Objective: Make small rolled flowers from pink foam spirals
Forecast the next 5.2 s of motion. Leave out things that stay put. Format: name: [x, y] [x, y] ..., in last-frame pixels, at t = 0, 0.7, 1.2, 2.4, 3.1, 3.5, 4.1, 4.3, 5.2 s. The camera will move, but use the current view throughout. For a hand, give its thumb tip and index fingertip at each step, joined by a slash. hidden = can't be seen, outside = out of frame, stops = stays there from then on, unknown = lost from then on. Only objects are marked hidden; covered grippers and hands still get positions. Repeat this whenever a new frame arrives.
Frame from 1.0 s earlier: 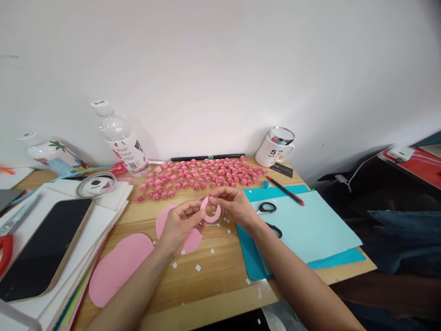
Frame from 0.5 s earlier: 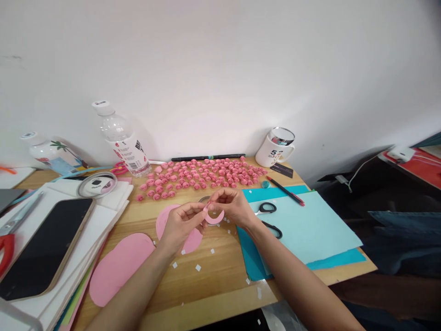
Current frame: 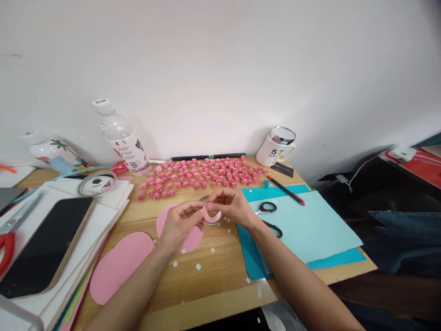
pink foam spiral rolled into a flower: [212, 212] [210, 218] [202, 209] [203, 212] [200, 207] stops
left hand: [208, 210]/[208, 208] [210, 213]/[207, 217] [201, 205]/[198, 207] [212, 218]/[208, 216] [198, 205]/[197, 210] [197, 203]/[196, 208] [197, 204]/[196, 202] stops
right hand: [209, 209]/[210, 204] [204, 223]/[210, 213] [207, 217]/[202, 205] [206, 210]/[205, 207] [202, 214]/[198, 218] [199, 216]/[197, 216] [204, 209]/[200, 208] [201, 208]/[201, 205] [202, 205]/[198, 203]

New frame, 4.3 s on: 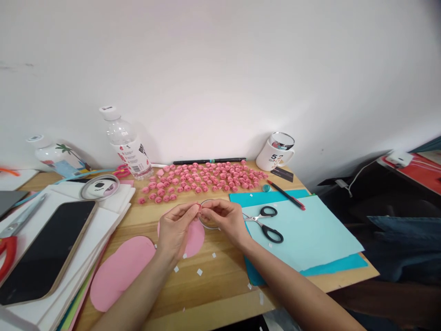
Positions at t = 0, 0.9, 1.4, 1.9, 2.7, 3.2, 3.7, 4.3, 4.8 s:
pink foam spiral rolled into a flower: [200, 209] [200, 209] [202, 210] [204, 209] [201, 210] [199, 211] [203, 210] [201, 206] [209, 214]
left hand: [199, 208]/[197, 205] [202, 209]/[199, 205] [204, 210]/[200, 206] [205, 215]/[205, 211] [203, 212]/[198, 202] [202, 212]/[198, 201] [205, 213]/[202, 204] [200, 211]/[202, 203] [206, 222]/[215, 216]
right hand: [203, 212]/[203, 210] [204, 210]/[201, 207] [205, 211]/[201, 209] [206, 213]/[206, 209] [203, 214]/[209, 210] [203, 215]/[208, 210] [205, 213]/[210, 208] [209, 208]/[205, 205] [275, 229]/[254, 216]

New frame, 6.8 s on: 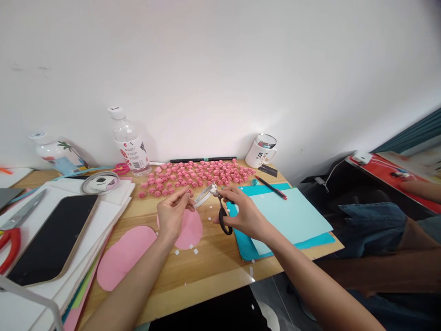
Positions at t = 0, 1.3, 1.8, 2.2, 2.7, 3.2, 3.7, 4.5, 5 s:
pink foam spiral rolled into a flower: [189, 191] [194, 195] [204, 201] [204, 200] [201, 198] stops
black-handled scissors: [223, 211] [241, 208] [239, 214] [242, 207] stops
thin roll of tape: [203, 197] [203, 203] [199, 223] stops
left hand: [191, 193]/[189, 186] [194, 199]/[197, 192] [203, 205]/[208, 200] [205, 205]/[208, 199] [204, 202]/[204, 196] [199, 199]/[198, 193] stops
right hand: [216, 219]/[214, 198] [244, 210]/[233, 198] [241, 207]/[233, 205] [228, 202]/[229, 204] [231, 200]/[231, 203] [204, 197]/[207, 202] [203, 201]/[207, 205] [203, 200]/[206, 197] [204, 198]/[202, 202]

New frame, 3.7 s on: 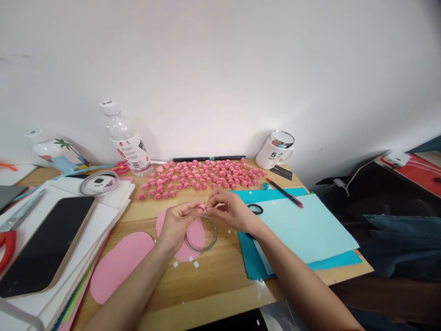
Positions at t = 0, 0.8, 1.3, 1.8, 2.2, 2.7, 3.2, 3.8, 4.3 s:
pink foam spiral rolled into a flower: [203, 208] [201, 205] [201, 206] [202, 207] [202, 206] [195, 201] [201, 203] [202, 207] [204, 209]
left hand: [205, 211]/[203, 203] [204, 208]/[202, 201] [203, 208]/[202, 203] [203, 208]/[203, 203] [204, 208]/[202, 202] [196, 204]/[196, 198] [202, 207]/[204, 203] [204, 210]/[207, 205] [204, 210]/[205, 204]
right hand: [206, 210]/[210, 214] [206, 209]/[209, 204] [207, 206]/[205, 210] [206, 209]/[203, 212] [206, 207]/[205, 212] [210, 206]/[207, 198] [211, 207]/[205, 209] [210, 208]/[203, 207] [206, 212]/[197, 206]

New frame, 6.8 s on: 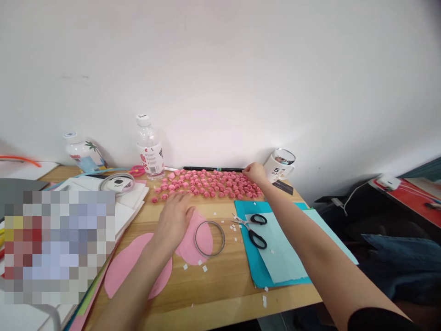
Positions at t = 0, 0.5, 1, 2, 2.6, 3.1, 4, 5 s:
pink foam spiral: [190, 234] [190, 234] [192, 238] [195, 241] [209, 217] [211, 226] [213, 213] [212, 213]
thin roll of tape: [209, 238] [209, 238] [212, 242] [216, 214] stops
left hand: [190, 206]/[195, 197] [194, 226]/[196, 212] [193, 232]/[193, 228] [199, 231]/[197, 233] [199, 203]/[198, 207] [206, 210]/[205, 219] [204, 208]/[204, 212] [207, 207]/[203, 198]
right hand: [245, 173]/[246, 174] [243, 174]/[241, 175] [226, 230]/[217, 225] [227, 206]/[224, 207] [224, 223]/[216, 212] [223, 226]/[217, 223] [226, 214]/[213, 209] [222, 211]/[215, 202]

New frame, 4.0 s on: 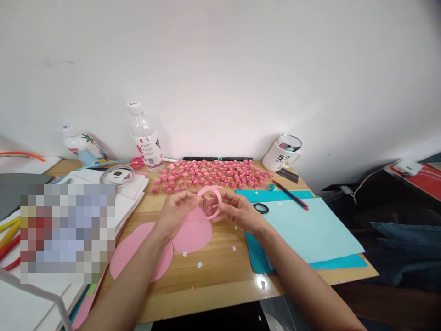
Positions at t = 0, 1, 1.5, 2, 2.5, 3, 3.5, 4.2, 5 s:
pink foam spiral: [209, 202] [209, 202] [205, 212] [207, 220] [205, 224] [210, 223] stops
left hand: [200, 198]/[200, 202] [203, 197]/[201, 188] [204, 199]/[205, 201] [208, 202]/[209, 209] [212, 208]/[208, 216] [212, 206]/[208, 211] stops
right hand: [223, 204]/[210, 199] [219, 200]/[213, 192] [211, 213]/[206, 203] [216, 202]/[214, 208] [212, 213]/[210, 210] [214, 208]/[211, 210] [216, 208]/[212, 200] [216, 206]/[213, 201] [217, 205]/[217, 199]

